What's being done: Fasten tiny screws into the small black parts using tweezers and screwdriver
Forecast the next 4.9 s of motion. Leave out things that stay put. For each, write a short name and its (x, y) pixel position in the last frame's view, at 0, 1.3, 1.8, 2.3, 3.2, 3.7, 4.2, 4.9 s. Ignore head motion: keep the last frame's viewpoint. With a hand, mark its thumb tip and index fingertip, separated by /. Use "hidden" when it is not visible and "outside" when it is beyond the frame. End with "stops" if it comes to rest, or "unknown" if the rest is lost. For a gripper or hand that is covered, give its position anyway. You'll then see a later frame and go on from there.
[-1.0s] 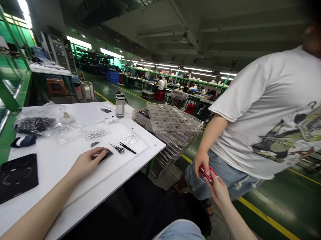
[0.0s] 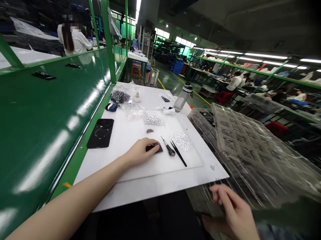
left hand: (160, 149)/(161, 145) (158, 148)/(164, 148) (158, 149)/(164, 147) (158, 148)/(161, 143) (159, 114)/(156, 110) (165, 114)/(163, 112) (156, 151)/(160, 143) (158, 148)/(162, 144)

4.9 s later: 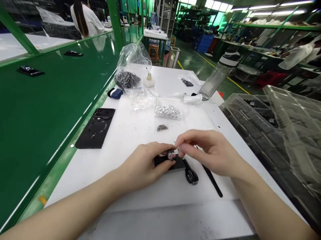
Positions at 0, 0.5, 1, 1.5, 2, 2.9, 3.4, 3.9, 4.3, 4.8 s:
black tweezers: (211, 178) (211, 178) (211, 178) (211, 178) (211, 178) (211, 178) (211, 178) (211, 178) (210, 172) (220, 157)
small rounded black part: (171, 155) (168, 155) (170, 156) (170, 152) (171, 152) (171, 152) (173, 157) (173, 161) stops
tiny white plastic insert: (176, 151) (169, 155) (171, 157) (172, 154) (171, 153) (172, 155) (173, 159) (175, 164) stops
left hand: (173, 161)/(179, 154) (172, 160)/(178, 158) (173, 160)/(180, 160) (172, 159)/(178, 159) (172, 158)/(176, 157) (173, 160)/(176, 160) (173, 165)/(179, 162) (176, 169)/(184, 165) (176, 164)/(181, 157) (173, 164)/(182, 161)
right hand: (181, 145)/(177, 146) (175, 154)/(166, 155) (175, 156)/(170, 157) (174, 153)/(176, 155) (176, 154)/(175, 153) (177, 158)/(179, 155) (176, 164)/(175, 153) (195, 141)/(200, 141) (198, 162)/(204, 155) (205, 133)/(206, 129)

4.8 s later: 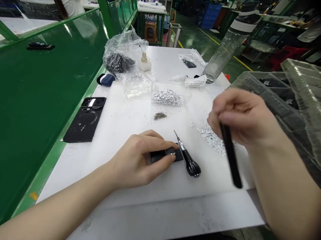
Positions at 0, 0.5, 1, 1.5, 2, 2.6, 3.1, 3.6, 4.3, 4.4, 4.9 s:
black tweezers: (229, 148) (190, 94) (186, 101) (184, 103) (182, 105) (184, 105) (199, 122) (194, 130) stops
left hand: (171, 157)/(181, 152) (173, 156)/(181, 150) (170, 156)/(184, 148) (171, 154)/(185, 147) (172, 156)/(185, 147) (169, 155)/(186, 145) (168, 153)/(178, 149) (169, 153)/(169, 160) stops
right hand: (209, 119)/(211, 114) (183, 98)/(168, 107) (170, 112)/(167, 109) (170, 115)/(169, 111) (169, 117)/(167, 113) (171, 116)/(169, 112) (182, 143)/(179, 139) (179, 145)/(179, 144) (180, 147)/(179, 143) (180, 147)/(179, 143) (180, 147)/(181, 142)

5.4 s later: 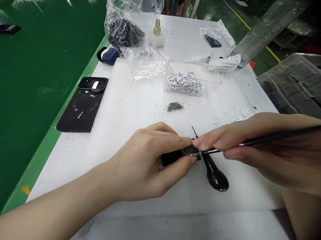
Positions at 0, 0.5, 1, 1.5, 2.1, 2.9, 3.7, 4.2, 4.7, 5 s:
black tweezers: (261, 139) (264, 137) (270, 131) (267, 140) (288, 138) (224, 105) (223, 108) (223, 108) (273, 111) (271, 130)
small rounded black part: (191, 151) (190, 150) (190, 150) (190, 150) (190, 149) (189, 150) (188, 150) (189, 150) (183, 142) (185, 143)
tiny white plastic insert: (193, 155) (192, 154) (192, 154) (192, 154) (192, 154) (192, 154) (191, 155) (191, 155) (186, 146) (188, 147)
left hand: (193, 159)/(190, 167) (193, 158)/(196, 166) (193, 159)/(194, 164) (194, 159)/(200, 163) (192, 159)/(206, 157) (191, 157)/(205, 147) (189, 156)/(208, 146) (190, 156)/(207, 147) (184, 151)/(202, 138) (185, 153)/(205, 145)
right hand: (214, 153)/(216, 150) (213, 153)/(217, 151) (218, 151)/(219, 147) (212, 156)/(215, 153) (218, 155)/(220, 154) (191, 106)/(185, 105) (189, 111)/(184, 106) (189, 110)/(184, 106) (253, 109)/(236, 119) (223, 140)/(226, 140)

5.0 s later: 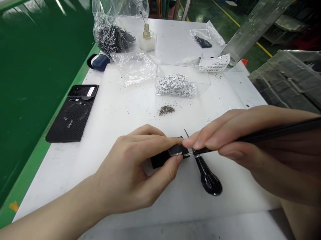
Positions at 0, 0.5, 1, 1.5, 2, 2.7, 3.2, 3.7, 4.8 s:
black tweezers: hidden (241, 143) (233, 145) (232, 147) (230, 148) (232, 146) (229, 147) (230, 147) (232, 145)
left hand: (176, 160)/(194, 151) (177, 161)/(195, 153) (178, 161)/(195, 155) (178, 161)/(193, 160) (180, 161)/(183, 165) (179, 161)/(186, 158) (180, 160)/(187, 154) (180, 160)/(191, 158) (180, 159)/(185, 164)
right hand: (210, 147)/(211, 148) (199, 150)/(197, 153) (199, 150)/(196, 151) (200, 151)/(196, 155) (200, 155)/(195, 153) (202, 156)/(193, 150) (201, 155)/(195, 151) (204, 156)/(196, 150) (202, 154)/(198, 151)

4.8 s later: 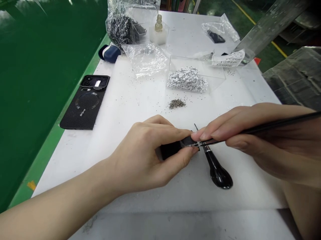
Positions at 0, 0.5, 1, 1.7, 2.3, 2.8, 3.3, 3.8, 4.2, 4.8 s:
black bulb-handled screwdriver: (215, 168) (215, 168) (215, 168) (215, 168) (215, 168) (215, 168) (219, 172) (227, 165) hidden hidden
black tweezers: (258, 129) (260, 128) (265, 127) (264, 124) (265, 128) (264, 130) (223, 136) stops
left hand: (192, 149)/(197, 154) (193, 150)/(202, 150) (193, 150)/(195, 150) (193, 150)/(192, 152) (192, 151)/(193, 153) (195, 152)/(210, 139) (196, 157)/(207, 145) (195, 158)/(204, 157) (193, 156)/(207, 157) (190, 158)/(206, 159)
right hand: (217, 143)/(215, 139) (218, 141)/(214, 136) (217, 142)/(215, 138) (216, 138)/(215, 137) (216, 143)/(215, 141) (234, 125)/(216, 128) (205, 160)/(197, 141) unknown

